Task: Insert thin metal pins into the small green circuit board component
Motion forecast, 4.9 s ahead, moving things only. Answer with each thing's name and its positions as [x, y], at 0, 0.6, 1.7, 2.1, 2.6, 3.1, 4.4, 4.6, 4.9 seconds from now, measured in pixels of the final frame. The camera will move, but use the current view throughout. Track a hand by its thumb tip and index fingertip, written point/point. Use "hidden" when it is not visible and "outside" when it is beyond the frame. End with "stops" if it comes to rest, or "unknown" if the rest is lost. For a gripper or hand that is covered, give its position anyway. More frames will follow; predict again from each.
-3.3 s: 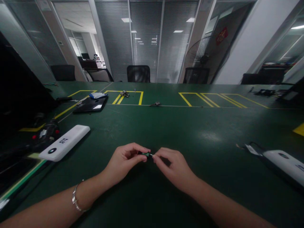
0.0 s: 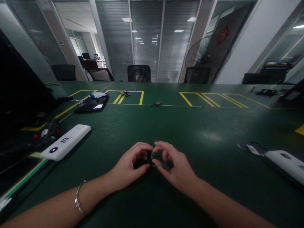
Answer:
small black and green circuit component: [150, 156] [150, 156] [148, 156] [148, 154] [147, 152] [147, 153] [150, 156] [150, 158] [144, 151]
small screwdriver with dark green handle: [162, 165] [161, 166] [162, 162] [161, 156] stops
left hand: [148, 165]/[155, 151] [150, 166]/[155, 152] [148, 160]/[153, 151] [146, 154]/[152, 150] [144, 151]/[151, 149] [148, 156]/[151, 151] [149, 163]/[152, 148] [151, 166]/[153, 155] [146, 155]/[146, 145]
right hand: [158, 162]/[154, 145] [157, 165]/[150, 150] [154, 161]/[151, 151] [156, 156]/[153, 158] [156, 156]/[155, 162] [155, 156]/[155, 163] [156, 155]/[154, 161] [155, 156]/[153, 162] [156, 157]/[155, 164]

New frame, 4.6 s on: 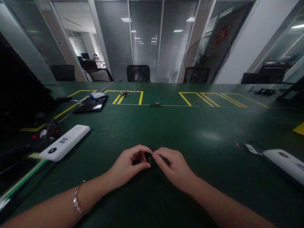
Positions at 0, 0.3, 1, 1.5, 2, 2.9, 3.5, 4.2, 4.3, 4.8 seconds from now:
small black and green circuit component: [149, 158] [143, 151] [145, 154] [146, 154] [146, 153] [148, 159] [148, 161] [149, 157] stops
left hand: [150, 165]/[152, 154] [145, 154]/[145, 145] [147, 159]/[148, 152] [148, 159]/[149, 152] [146, 155]/[147, 149] [149, 163]/[153, 156] [149, 168]/[149, 159] [148, 165]/[152, 154] [149, 164]/[153, 153] [147, 162]/[150, 150]
right hand: [154, 156]/[152, 162] [155, 156]/[155, 164] [154, 156]/[155, 165] [154, 157]/[154, 166] [154, 156]/[154, 165] [155, 153]/[154, 160] [157, 165]/[148, 152] [157, 163]/[149, 151] [157, 162]/[151, 154] [157, 159]/[153, 159]

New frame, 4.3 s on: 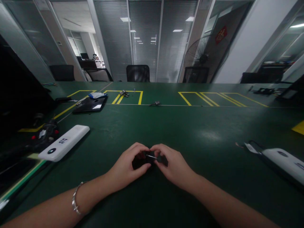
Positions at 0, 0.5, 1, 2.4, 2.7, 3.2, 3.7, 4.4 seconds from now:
small screwdriver with dark green handle: [157, 158] [158, 157] [161, 153] [165, 151] [167, 151] [163, 155] [164, 153] [161, 156]
left hand: [148, 164]/[152, 153] [147, 162]/[150, 150] [148, 165]/[153, 153] [147, 163]/[147, 150] [150, 165]/[147, 154] stops
right hand: [157, 162]/[151, 153] [156, 159]/[153, 159] [156, 155]/[155, 156] [156, 153]/[154, 151] [156, 150]/[155, 150] [155, 156]/[153, 155] [155, 155]/[154, 154] [152, 158]/[153, 157]

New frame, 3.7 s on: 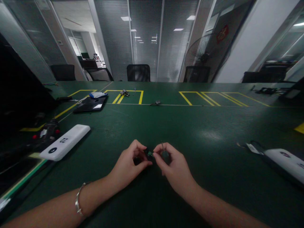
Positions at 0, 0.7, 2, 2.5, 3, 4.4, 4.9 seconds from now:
small screwdriver with dark green handle: [164, 153] [162, 156] [161, 154] [159, 156] stops
left hand: [151, 163]/[146, 152] [151, 163]/[147, 152] [148, 164]/[151, 145] [148, 161]/[151, 148] [148, 163]/[152, 151] [146, 156]/[148, 149] [148, 159]/[151, 152]
right hand: [156, 155]/[155, 154] [152, 158]/[153, 158] [150, 159]/[150, 152] [151, 158]/[150, 157] [152, 160]/[150, 160] [156, 155]/[156, 162] [154, 157]/[153, 165]

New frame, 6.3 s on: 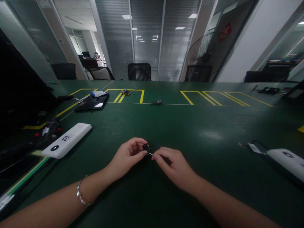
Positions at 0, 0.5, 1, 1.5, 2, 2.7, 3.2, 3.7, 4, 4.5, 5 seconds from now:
left hand: [147, 152]/[149, 143] [144, 146]/[144, 141] [146, 149]/[145, 144] [149, 154]/[151, 149] [146, 152]/[147, 144] [146, 149]/[145, 145] [150, 153]/[156, 143] [150, 155]/[154, 142] [148, 152]/[154, 144] [145, 152]/[149, 145] [147, 149]/[151, 145]

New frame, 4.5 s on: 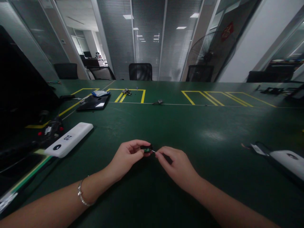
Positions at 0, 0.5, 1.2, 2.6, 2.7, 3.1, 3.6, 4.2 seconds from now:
small black and green circuit component: [147, 149] [149, 150] [148, 152] [149, 151] [149, 152] [149, 154] [151, 156] [150, 149]
left hand: [147, 152]/[150, 145] [149, 149]/[153, 145] [148, 151]/[153, 148] [150, 152]/[153, 147] [151, 156]/[154, 147] [151, 159]/[151, 149] [153, 161]/[153, 150] [152, 154]/[153, 143]
right hand: [158, 154]/[155, 159] [158, 155]/[155, 159] [157, 156]/[156, 163] [158, 153]/[155, 157] [155, 156]/[155, 154] [156, 159]/[154, 157] [158, 162]/[158, 159] [156, 158]/[155, 159]

